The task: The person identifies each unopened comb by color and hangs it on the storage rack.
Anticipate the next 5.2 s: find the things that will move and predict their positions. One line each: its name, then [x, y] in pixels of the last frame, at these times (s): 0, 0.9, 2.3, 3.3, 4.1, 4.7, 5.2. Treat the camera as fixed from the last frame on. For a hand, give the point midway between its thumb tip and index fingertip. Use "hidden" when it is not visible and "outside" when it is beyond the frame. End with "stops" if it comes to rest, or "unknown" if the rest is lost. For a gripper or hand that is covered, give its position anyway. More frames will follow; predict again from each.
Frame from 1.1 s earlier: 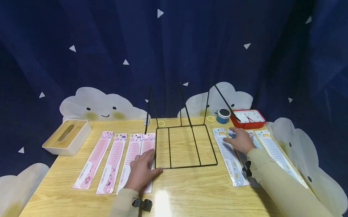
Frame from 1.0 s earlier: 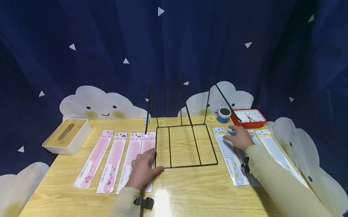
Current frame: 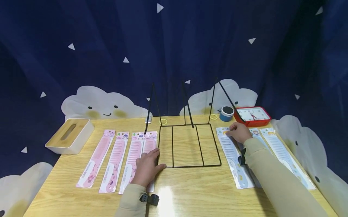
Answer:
packaged pale blue wide-tooth comb: [233, 156] [221, 161] [192, 157] [183, 134] [182, 115] [181, 105] [181, 108]
right hand: [230, 132] [221, 127] [199, 126] [194, 108] [190, 90] [193, 89] [212, 104]

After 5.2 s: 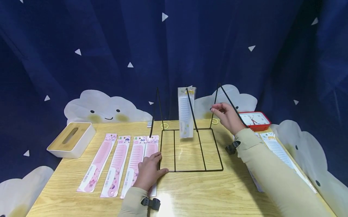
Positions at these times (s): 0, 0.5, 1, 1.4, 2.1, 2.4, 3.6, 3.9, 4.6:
packaged blue fine-tooth comb: [253, 175] [253, 175] [249, 159] [250, 160] [244, 158] [241, 157] [202, 165] [200, 161] [196, 154]
right hand: [213, 108] [232, 122] [244, 136] [243, 138] [237, 129] [231, 126] [202, 139] [204, 134] [201, 128]

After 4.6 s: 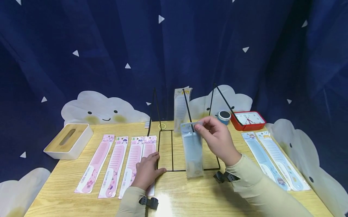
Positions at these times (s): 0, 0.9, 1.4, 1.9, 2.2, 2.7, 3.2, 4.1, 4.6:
packaged blue fine-tooth comb: [192, 151] [181, 131] [183, 124] [181, 116] [183, 118] stops
packaged blue fine-tooth comb: [263, 159] [263, 159] [263, 159] [263, 159] [263, 159] [263, 159] [260, 156] [257, 153] [256, 152]
right hand: [198, 127] [192, 108] [190, 102] [190, 99] [192, 101] [205, 110] [229, 119] [251, 133] [252, 136]

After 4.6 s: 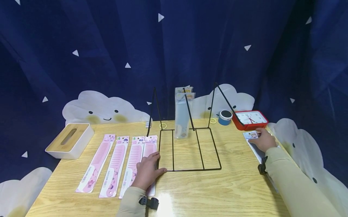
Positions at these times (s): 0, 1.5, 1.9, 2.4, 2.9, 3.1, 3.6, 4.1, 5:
packaged blue fine-tooth comb: [258, 153] [238, 165] [221, 167] [206, 168] [200, 164] [198, 160] [192, 144] [189, 134] [184, 125]
right hand: [254, 135] [228, 131] [213, 133] [202, 135] [199, 130] [197, 126] [194, 117] [192, 109] [198, 108]

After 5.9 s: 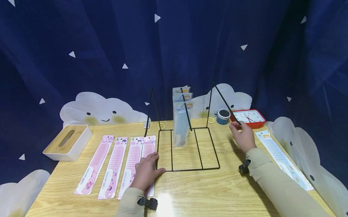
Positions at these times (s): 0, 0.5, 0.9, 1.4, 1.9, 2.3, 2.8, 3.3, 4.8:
packaged pale blue wide-tooth comb: [283, 159] [283, 159] [263, 134] [265, 161] [254, 163] [240, 159] [216, 160] [197, 163] [186, 136]
right hand: [232, 125] [250, 127] [265, 134] [260, 138] [245, 133] [228, 130] [213, 132] [201, 134] [193, 117]

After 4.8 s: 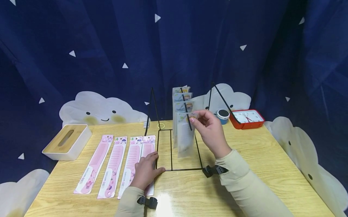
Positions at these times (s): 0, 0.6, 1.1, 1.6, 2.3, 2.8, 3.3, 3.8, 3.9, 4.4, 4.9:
packaged pink comb: [148, 148] [148, 148] [148, 148] [148, 148] [148, 148] [161, 160] [160, 170] [162, 168] [164, 166] [183, 157] [177, 165]
left hand: [163, 161] [163, 161] [163, 161] [164, 161] [150, 139] [151, 141] [148, 144] [147, 142] [147, 139] stops
right hand: [193, 117] [204, 133] [210, 148] [213, 156] stops

